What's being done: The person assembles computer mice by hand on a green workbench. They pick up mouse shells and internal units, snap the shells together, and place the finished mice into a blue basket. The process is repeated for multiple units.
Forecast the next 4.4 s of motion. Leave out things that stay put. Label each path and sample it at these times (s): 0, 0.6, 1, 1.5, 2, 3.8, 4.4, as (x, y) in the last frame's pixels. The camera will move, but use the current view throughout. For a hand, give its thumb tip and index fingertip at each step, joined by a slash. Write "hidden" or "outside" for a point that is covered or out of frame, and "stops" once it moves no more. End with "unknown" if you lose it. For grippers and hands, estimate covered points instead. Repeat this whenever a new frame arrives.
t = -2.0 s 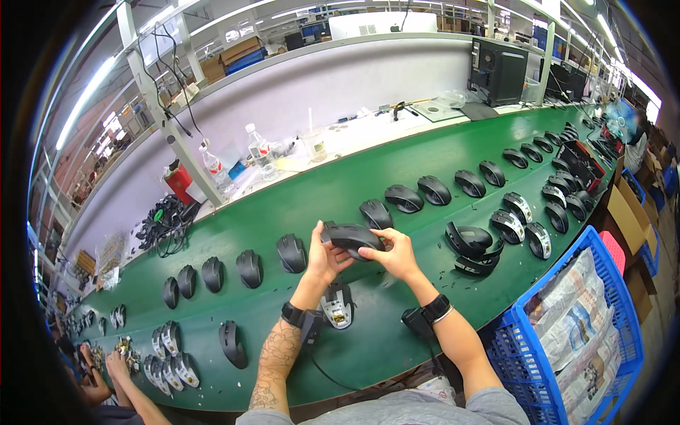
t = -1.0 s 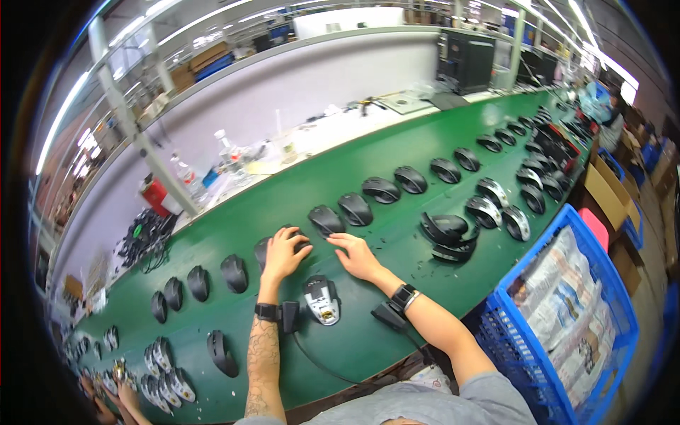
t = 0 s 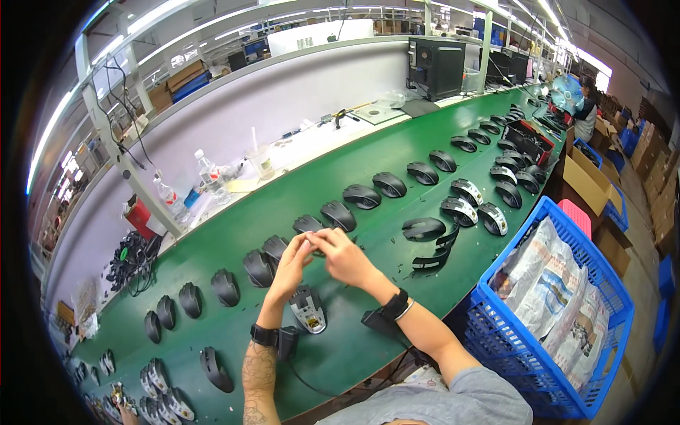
mouse body unit: (307, 309) (307, 309) (307, 309) (309, 314) (276, 310) (286, 287) (259, 259)
black mouse top shell: (319, 248) (312, 251) (310, 250) (311, 255) (276, 305) (284, 283) (259, 256)
left hand: (307, 244)/(311, 236) (300, 241)/(303, 241) (302, 267)/(293, 262) (318, 318)/(296, 293) (253, 298)/(275, 290) (267, 280)/(275, 279) (243, 250)/(243, 240)
right hand: (331, 254)/(316, 233) (318, 268)/(315, 232) (317, 264)/(314, 235) (317, 266)/(312, 244) (291, 320)/(286, 291) (305, 268)/(301, 277) (317, 256)/(312, 261)

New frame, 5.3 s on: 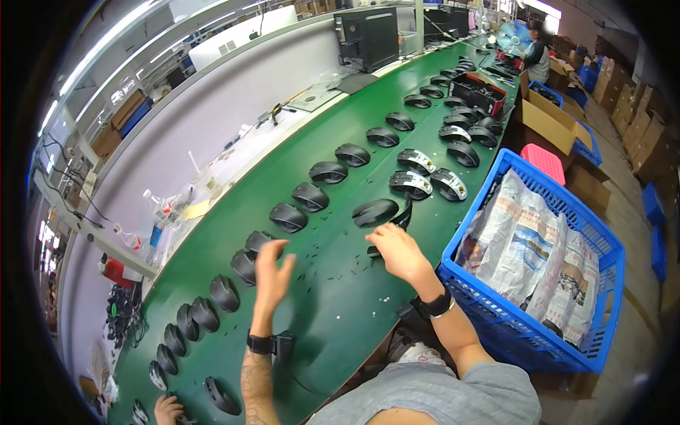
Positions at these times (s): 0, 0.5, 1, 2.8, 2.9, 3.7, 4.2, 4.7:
mouse body unit: (410, 185) (410, 185) (410, 185) (339, 267) (338, 268) (324, 273) (324, 276) (279, 252)
black mouse top shell: (377, 250) (385, 257) (377, 245) (346, 267) (345, 268) (323, 270) (323, 272) (278, 249)
left hand: (293, 260)/(285, 243) (376, 264)/(377, 255) (366, 249)/(365, 255) (319, 250)/(335, 233) (320, 253)/(335, 237) (336, 276)/(314, 245) (330, 272)/(322, 253) (265, 248)/(266, 247)
right hand: (385, 251)/(370, 239) (391, 262)/(375, 233) (374, 253)/(379, 212) (352, 290)/(365, 255) (350, 290)/(363, 256) (346, 282)/(350, 255) (361, 271)/(352, 276) (361, 257)/(357, 260)

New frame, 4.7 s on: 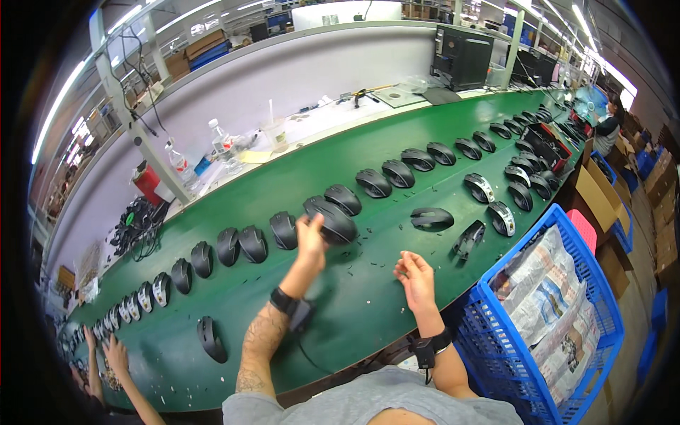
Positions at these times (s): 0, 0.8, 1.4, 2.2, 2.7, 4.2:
mouse body unit: (331, 223) (304, 224) (299, 220) (330, 216) stops
black mouse top shell: (333, 220) (304, 222) (299, 218) (330, 214) stops
mouse body unit: (478, 188) (478, 188) (478, 188) (478, 188) (478, 188) (365, 244)
black mouse top shell: (431, 219) (431, 219) (431, 219) (407, 224) (452, 234) (386, 253)
left hand: (319, 215)/(318, 215) (297, 204)/(283, 198) (290, 208)/(284, 200) (383, 215)/(383, 223) (453, 196)/(446, 199) (341, 222)/(367, 220)
right hand: (408, 255)/(402, 256) (409, 263)/(407, 262) (419, 247)/(422, 233) (406, 242)/(414, 210) (440, 244)/(462, 226) (377, 270)/(399, 242)

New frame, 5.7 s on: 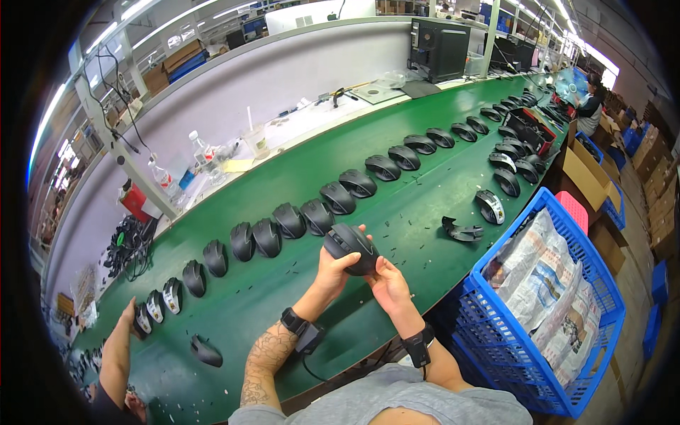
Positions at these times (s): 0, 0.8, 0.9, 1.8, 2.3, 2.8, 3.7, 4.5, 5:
mouse body unit: (351, 251) (347, 251) (333, 250) (221, 257) (225, 251) (248, 249) stops
black mouse top shell: (352, 246) (347, 248) (333, 247) (221, 255) (225, 248) (249, 247) stops
black mouse top shell: (462, 229) (462, 229) (462, 229) (462, 229) (456, 227) (423, 225) (451, 223) (463, 226) (437, 222)
mouse body unit: (489, 206) (489, 206) (489, 206) (489, 206) (489, 206) (489, 206) (489, 206) (438, 184) (361, 246)
left hand: (360, 254)/(356, 229) (341, 245)/(343, 240) (327, 244)/(327, 239) (216, 246)/(204, 246) (238, 233)/(221, 224) (387, 214)/(401, 220) (451, 191)/(453, 181) (426, 192)/(426, 178) (354, 265)/(353, 222)
right hand: (381, 257)/(371, 255) (379, 248)/(374, 253) (381, 247)/(379, 247) (440, 234)/(444, 226) (451, 232)/(450, 214) (417, 236)/(432, 213) (437, 230)/(457, 221) (445, 229)/(462, 223) (429, 230)/(438, 217)

